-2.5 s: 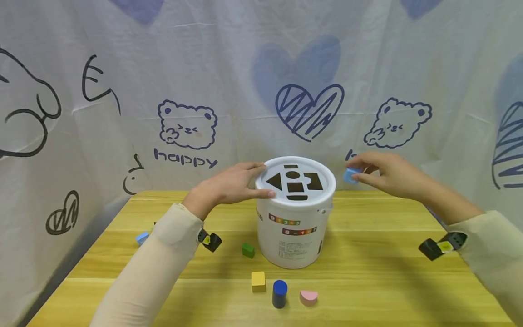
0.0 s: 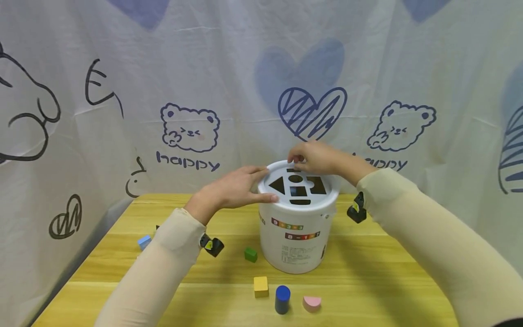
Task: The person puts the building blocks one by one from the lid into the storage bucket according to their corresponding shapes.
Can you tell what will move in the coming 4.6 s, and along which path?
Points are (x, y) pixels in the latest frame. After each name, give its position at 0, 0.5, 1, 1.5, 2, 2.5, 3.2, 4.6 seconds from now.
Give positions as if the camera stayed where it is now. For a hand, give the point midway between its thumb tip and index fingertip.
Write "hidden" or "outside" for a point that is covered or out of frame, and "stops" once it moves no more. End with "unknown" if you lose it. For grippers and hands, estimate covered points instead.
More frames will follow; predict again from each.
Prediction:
right hand: (288, 166) (300, 167) (309, 174) (319, 178) (333, 190) (338, 219) (326, 252) (300, 296)

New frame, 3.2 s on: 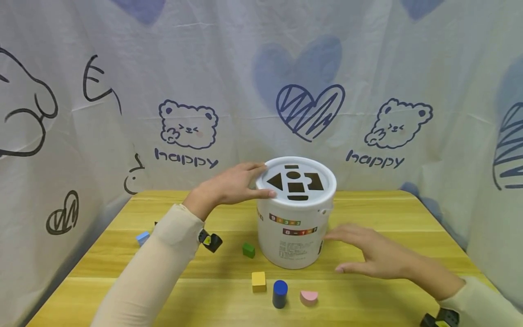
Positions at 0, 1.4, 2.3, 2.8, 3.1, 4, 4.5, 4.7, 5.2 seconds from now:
pink half-round block: (309, 297) (309, 297) (312, 290) (314, 267) (315, 251) (307, 207) (302, 193) (300, 191) (297, 193)
right hand: (323, 248) (298, 291) (301, 283) (304, 264) (304, 249) (300, 205) (295, 188) (293, 187) (288, 191)

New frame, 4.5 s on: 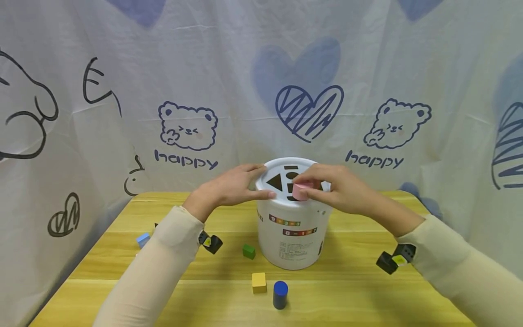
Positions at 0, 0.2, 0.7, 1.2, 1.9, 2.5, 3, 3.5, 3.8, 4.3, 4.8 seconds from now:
right hand: (294, 188) (292, 187) (288, 191) (288, 195) (299, 200) (307, 223) (300, 250) (289, 270) (285, 274) (277, 282) (275, 286)

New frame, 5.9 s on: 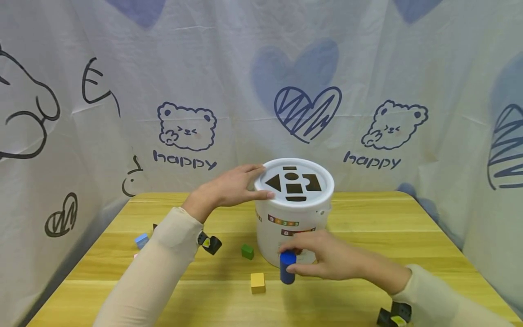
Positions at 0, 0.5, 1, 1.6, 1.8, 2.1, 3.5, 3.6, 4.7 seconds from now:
dark blue cylinder block: (288, 267) (291, 245) (301, 210) (299, 176) (297, 169) (293, 162) (290, 176) (290, 189) hidden
right hand: (280, 257) (284, 235) (295, 201) (294, 166) (291, 160) (288, 154) (283, 174) (284, 174) (312, 176)

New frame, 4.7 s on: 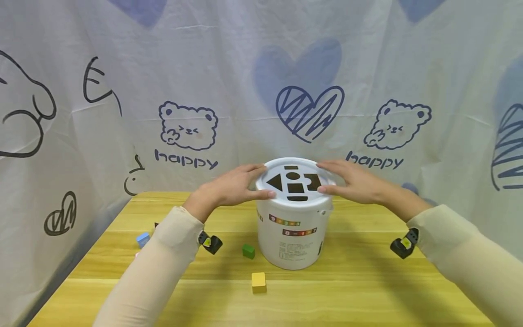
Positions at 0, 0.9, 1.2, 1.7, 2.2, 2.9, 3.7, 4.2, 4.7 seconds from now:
yellow cube block: (258, 282) (258, 282) (258, 282) (258, 282) (258, 282) (258, 282) (260, 282) (262, 280) (264, 254)
left hand: (268, 179) (268, 179) (262, 184) (255, 208) (254, 235) (260, 261) (264, 276) (266, 271) (270, 248)

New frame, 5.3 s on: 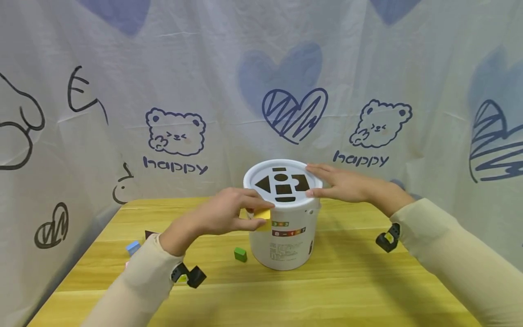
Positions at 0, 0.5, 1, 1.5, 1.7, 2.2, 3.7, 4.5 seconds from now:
yellow cube block: (261, 219) (275, 188) (280, 180) (284, 184) (284, 187) hidden hidden hidden
left hand: (268, 214) (279, 185) (284, 176) (288, 180) (287, 184) (282, 185) (237, 220) (242, 243)

